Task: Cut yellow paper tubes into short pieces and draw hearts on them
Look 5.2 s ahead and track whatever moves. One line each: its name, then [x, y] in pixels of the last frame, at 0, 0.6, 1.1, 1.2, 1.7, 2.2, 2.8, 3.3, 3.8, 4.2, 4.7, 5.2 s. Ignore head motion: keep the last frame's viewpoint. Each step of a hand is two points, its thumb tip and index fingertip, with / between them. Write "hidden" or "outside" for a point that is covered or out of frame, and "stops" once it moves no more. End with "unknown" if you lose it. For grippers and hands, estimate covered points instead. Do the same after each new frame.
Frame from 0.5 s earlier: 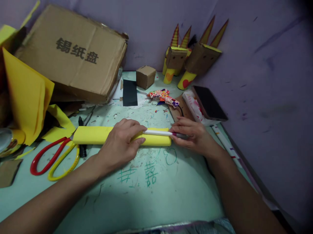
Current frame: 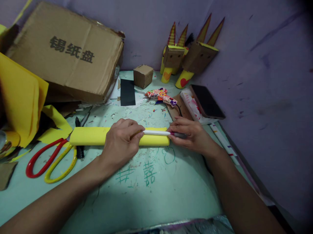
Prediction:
left hand: [142, 131]/[146, 132] [139, 137]/[145, 128] [139, 136]/[145, 131] [139, 136]/[145, 130] [138, 137]/[145, 131] [140, 135]/[145, 131] [152, 134]/[155, 135] [153, 132]/[157, 134] [152, 133]/[157, 134] [151, 131]/[155, 131] [123, 131]/[127, 131] [124, 132]/[128, 132]

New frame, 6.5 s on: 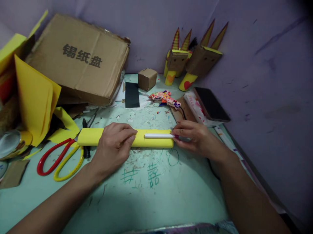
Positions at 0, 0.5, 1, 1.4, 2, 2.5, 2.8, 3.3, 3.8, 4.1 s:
white marker with pink band: [165, 136] [166, 137] [166, 136] [166, 136] [165, 136] [166, 137] [166, 136] [166, 136] [152, 132] [121, 130]
left hand: [133, 136]/[137, 134] [146, 136]/[150, 135] [146, 135]/[150, 135] [142, 132]/[148, 132] [138, 131]/[144, 130] [139, 132]/[145, 132] [139, 132]/[145, 133] [139, 131]/[145, 131] [80, 127]/[86, 122] [66, 129]/[71, 124]
right hand: [174, 138]/[169, 138] [175, 139]/[170, 138] [176, 139]/[170, 138] [176, 139]/[169, 139] [175, 138]/[169, 138] [175, 139]/[168, 138] [175, 139]/[168, 138] [176, 139]/[169, 137] [162, 135]/[156, 136] [130, 134]/[127, 135]

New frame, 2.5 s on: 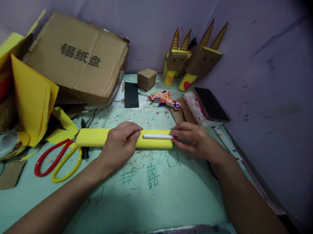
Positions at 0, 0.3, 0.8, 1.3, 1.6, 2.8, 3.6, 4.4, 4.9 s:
white marker with pink band: [165, 137] [165, 137] [165, 136] [151, 133] [120, 131] [100, 132] [101, 132] stops
left hand: [138, 132]/[144, 133] [138, 132]/[144, 133] [138, 131]/[144, 131] [78, 127]/[84, 123] [64, 129]/[69, 124] [77, 140]/[77, 123] [79, 140]/[80, 125] stops
right hand: [174, 139]/[167, 139] [174, 139]/[168, 139] [175, 139]/[169, 138] [161, 136]/[155, 136] [129, 134]/[125, 136] [107, 132]/[106, 136] [107, 133]/[107, 137] stops

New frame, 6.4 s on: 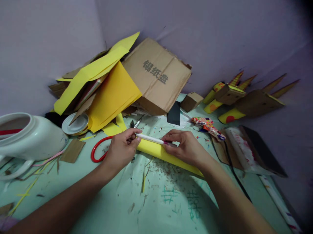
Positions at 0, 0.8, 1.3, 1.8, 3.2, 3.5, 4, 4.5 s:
long yellow paper tube: [164, 154] [164, 154] [164, 154] [164, 154] [176, 145] [171, 150] [172, 157] [176, 186]
white marker with pink band: [156, 140] [205, 132] [207, 140] [203, 142] [224, 157] stops
left hand: [141, 137]/[142, 132] [143, 140]/[141, 131] [145, 143]/[143, 134] [143, 141]/[141, 133] [150, 146]/[141, 123] [151, 143]/[143, 128] [149, 141]/[143, 134] [175, 153]/[165, 137]
right hand: [165, 144]/[159, 146] [208, 139]/[203, 138] [209, 145]/[202, 141] [206, 145]/[199, 140] [236, 175]/[235, 174] [225, 174]/[217, 154] [239, 173]/[231, 158] outside/[166, 189]

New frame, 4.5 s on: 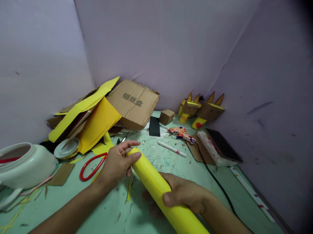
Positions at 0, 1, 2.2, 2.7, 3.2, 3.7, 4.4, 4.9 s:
long yellow paper tube: [159, 190] [165, 187] [170, 145] [151, 159] [193, 173] [196, 168] [169, 173] [220, 162]
left hand: [143, 152]/[140, 144] [160, 155]/[150, 148] [177, 169]/[174, 154] [156, 129]/[161, 139] unknown
right hand: [162, 205]/[144, 187] [158, 193]/[154, 188] unknown

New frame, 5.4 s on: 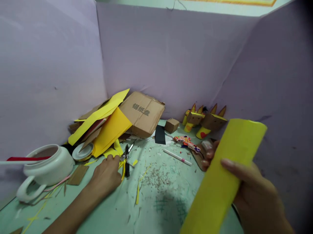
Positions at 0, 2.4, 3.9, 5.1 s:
long yellow paper tube: [223, 182] [195, 169] [185, 190] [182, 184]
red and yellow handled scissors: [122, 158] hidden [154, 158] [159, 163]
right hand: [219, 159]/[213, 147] [191, 169]/[182, 156] [172, 167]/[170, 166] [170, 165]/[166, 160]

